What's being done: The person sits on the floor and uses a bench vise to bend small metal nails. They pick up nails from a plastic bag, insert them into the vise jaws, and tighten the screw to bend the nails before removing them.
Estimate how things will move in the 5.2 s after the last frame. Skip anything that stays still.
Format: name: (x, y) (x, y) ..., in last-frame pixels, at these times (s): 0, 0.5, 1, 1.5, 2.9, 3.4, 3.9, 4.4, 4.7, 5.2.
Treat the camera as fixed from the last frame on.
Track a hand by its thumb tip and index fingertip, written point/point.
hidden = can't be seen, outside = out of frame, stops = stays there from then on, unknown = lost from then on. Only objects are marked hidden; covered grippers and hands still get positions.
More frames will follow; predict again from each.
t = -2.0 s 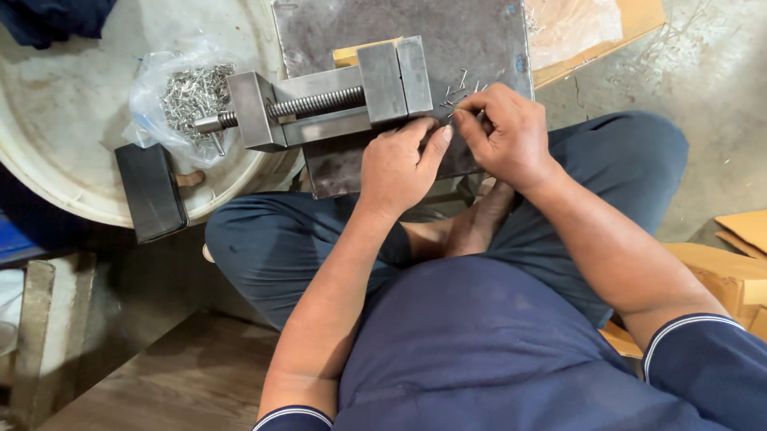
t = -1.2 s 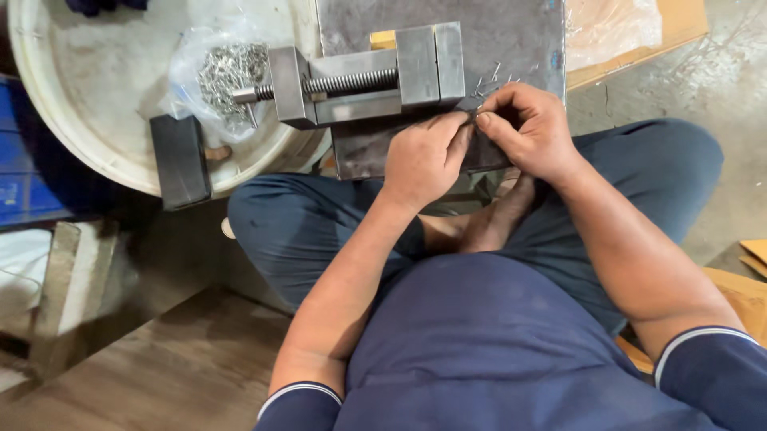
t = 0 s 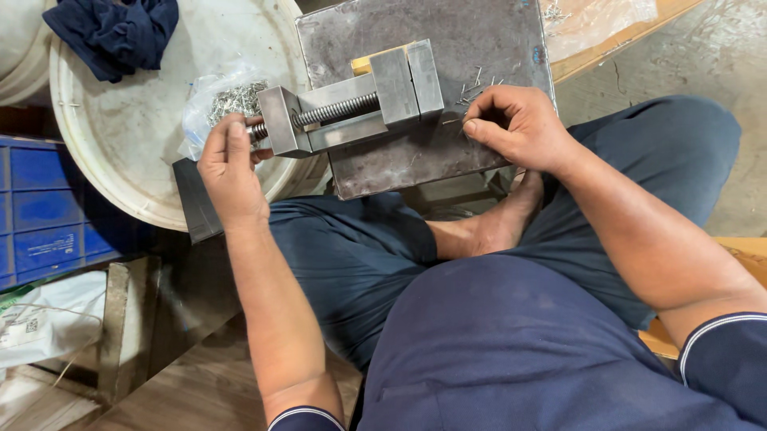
small metal nail: (463, 126) (461, 130) (467, 113) (417, 63) hidden hidden hidden hidden hidden hidden
small metal nail: hidden hidden hidden hidden (464, 131) (442, 155) (450, 109) (432, 67) (430, 67) (425, 76)
left hand: (243, 126)/(241, 111) (234, 144)/(220, 133) (246, 158)/(231, 154) (332, 200)/(326, 197) (362, 215)/(356, 213) (443, 161)/(447, 150) (442, 154)/(441, 141) (434, 148)/(435, 138) (434, 146)/(433, 137) (431, 147)/(428, 143)
right hand: (470, 128)/(471, 122) (468, 129)/(471, 123) (476, 115)/(477, 111) (425, 58)/(434, 53) (464, 142)/(469, 127) (447, 148)/(454, 141) (451, 109)/(457, 100) (434, 60)/(436, 55) (437, 66)/(427, 53) (467, 134)/(465, 121)

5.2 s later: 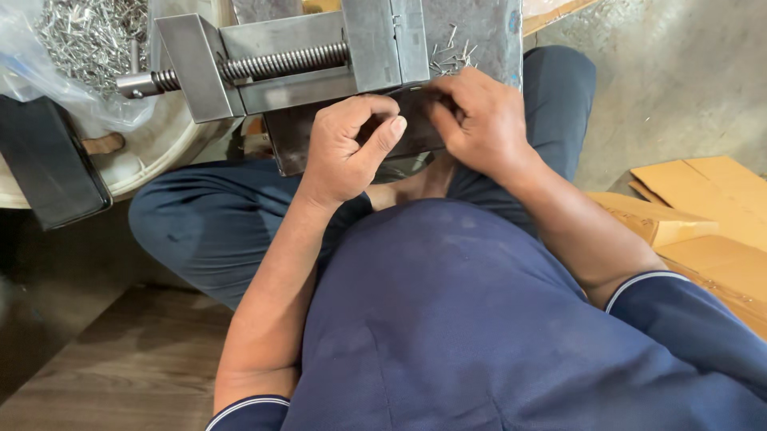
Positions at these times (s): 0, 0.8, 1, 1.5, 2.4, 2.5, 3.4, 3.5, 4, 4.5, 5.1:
small metal nail: (418, 89) (404, 113) (405, 119) (401, 17) (384, 24) (384, 24) hidden hidden hidden hidden hidden
small metal nail: hidden hidden hidden hidden (449, 76) (445, 77) (430, 99) (428, 100) (436, 64) (401, 9) hidden
left hand: (401, 122)/(396, 116) (405, 126)/(400, 122) (408, 131)/(404, 128) (400, 121)/(397, 106) (392, 128)/(386, 120) (392, 128)/(385, 120) (430, 117)/(420, 96) (426, 117)/(417, 104) (412, 113)/(403, 97) stops
right hand: (432, 104)/(431, 89) (413, 107)/(411, 106) (416, 121)/(416, 112) (413, 14)/(423, 9) (467, 77)/(470, 70) (452, 85)/(455, 73) (441, 90)/(436, 90) (439, 91)/(434, 92) (444, 59)/(451, 54) (414, 5)/(423, 1) (441, 22)/(440, 5)

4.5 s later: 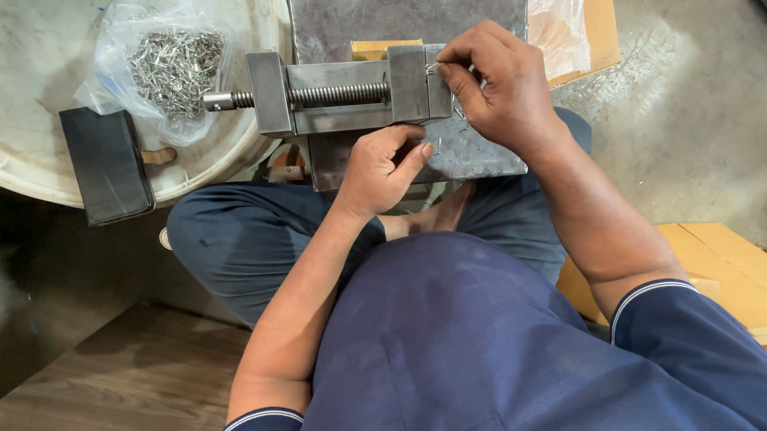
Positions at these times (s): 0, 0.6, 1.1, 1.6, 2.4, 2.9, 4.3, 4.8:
small metal nail: (439, 145) (439, 145) (444, 147) (437, 153) (432, 61) hidden hidden hidden
small metal nail: hidden hidden hidden hidden hidden hidden (437, 140) (429, 54)
left hand: (429, 148)/(424, 136) (428, 149)/(423, 135) (429, 148)/(424, 140) (434, 161)/(429, 157) (429, 152)/(423, 136) (427, 151)/(422, 136) (428, 157)/(426, 145) (424, 153)/(420, 137)
right hand: (442, 66)/(450, 63) (462, 80)/(463, 67) (448, 158)/(452, 151) (444, 150)/(441, 150) (440, 59)/(450, 55) (473, 65)/(475, 55) (449, 138)/(452, 133) (438, 54)/(444, 49)

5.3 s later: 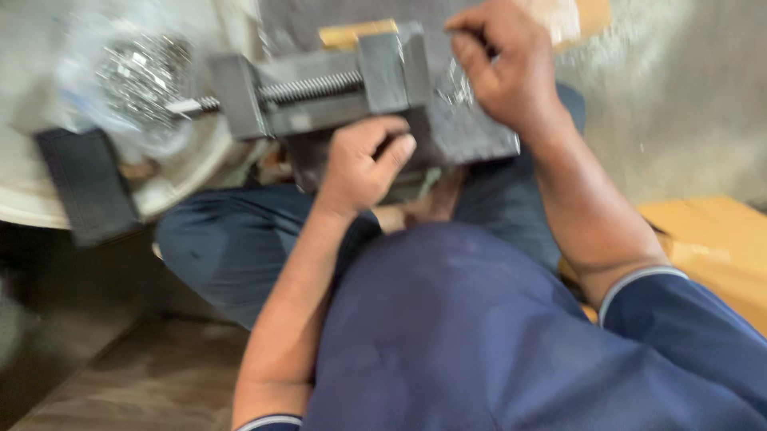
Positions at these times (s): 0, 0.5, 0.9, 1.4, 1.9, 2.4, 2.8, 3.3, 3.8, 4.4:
small metal nail: hidden (445, 108) (441, 108) (430, 131) (420, 136) (416, 137) (418, 138) (405, 47) (400, 47) hidden
left hand: (410, 141)/(405, 127) (412, 146)/(405, 136) (413, 148)/(408, 135) (421, 150)/(428, 114) (415, 144)/(414, 133) (412, 147)/(410, 137) (410, 145)/(407, 137) stops
right hand: (462, 42)/(459, 34) (453, 114)/(457, 101) (449, 115)/(454, 108) (438, 129)/(437, 136) (431, 127)/(428, 137) (423, 139)/(427, 134) (423, 137)/(430, 132) (415, 47)/(422, 41) (409, 48)/(417, 45) (432, 116)/(431, 106)

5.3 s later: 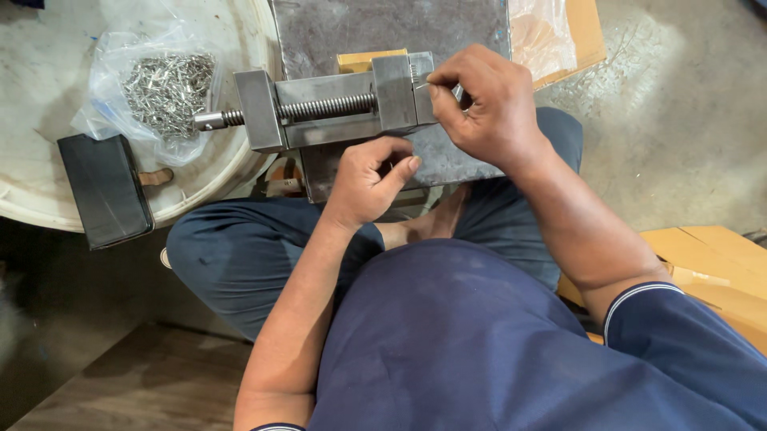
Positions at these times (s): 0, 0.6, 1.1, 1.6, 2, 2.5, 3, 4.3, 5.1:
small metal nail: (421, 86) (415, 81) (416, 76) (415, 70) (414, 73) hidden hidden hidden hidden
small metal nail: hidden hidden hidden hidden hidden hidden (450, 142) (432, 158) (417, 84)
left hand: (417, 161)/(413, 154) (415, 160)/(413, 151) (415, 161)/(411, 153) (416, 161)/(411, 153) (415, 160)/(410, 153) (413, 164)/(407, 161) (415, 163)/(407, 160) (433, 169)/(424, 162) (429, 168)/(422, 150)
right hand: (437, 87)/(440, 84) (428, 81)/(430, 76) (428, 77)/(430, 72) (426, 71)/(428, 66) (425, 79)/(425, 67) (480, 137)/(483, 127) (458, 145)/(455, 135) (441, 156)/(442, 149) (425, 84)/(426, 74)

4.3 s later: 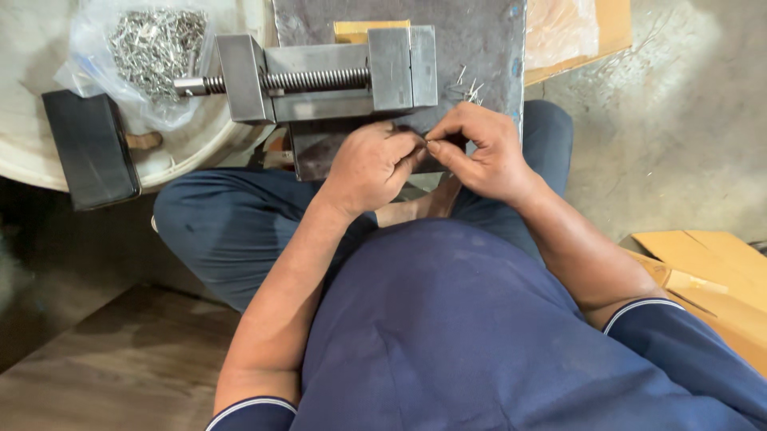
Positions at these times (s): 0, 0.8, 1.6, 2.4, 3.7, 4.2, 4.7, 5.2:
small metal nail: (424, 142) (412, 63) hidden hidden hidden hidden hidden hidden
small metal nail: hidden hidden (452, 122) (439, 129) (414, 58) (413, 55) hidden hidden
right hand: (434, 141)/(435, 134) (420, 62)/(422, 52) (463, 100)/(466, 91) (449, 124)/(455, 120) (428, 55)/(432, 50) (427, 56)/(429, 48) (494, 73)/(497, 63) (482, 126)/(482, 117)

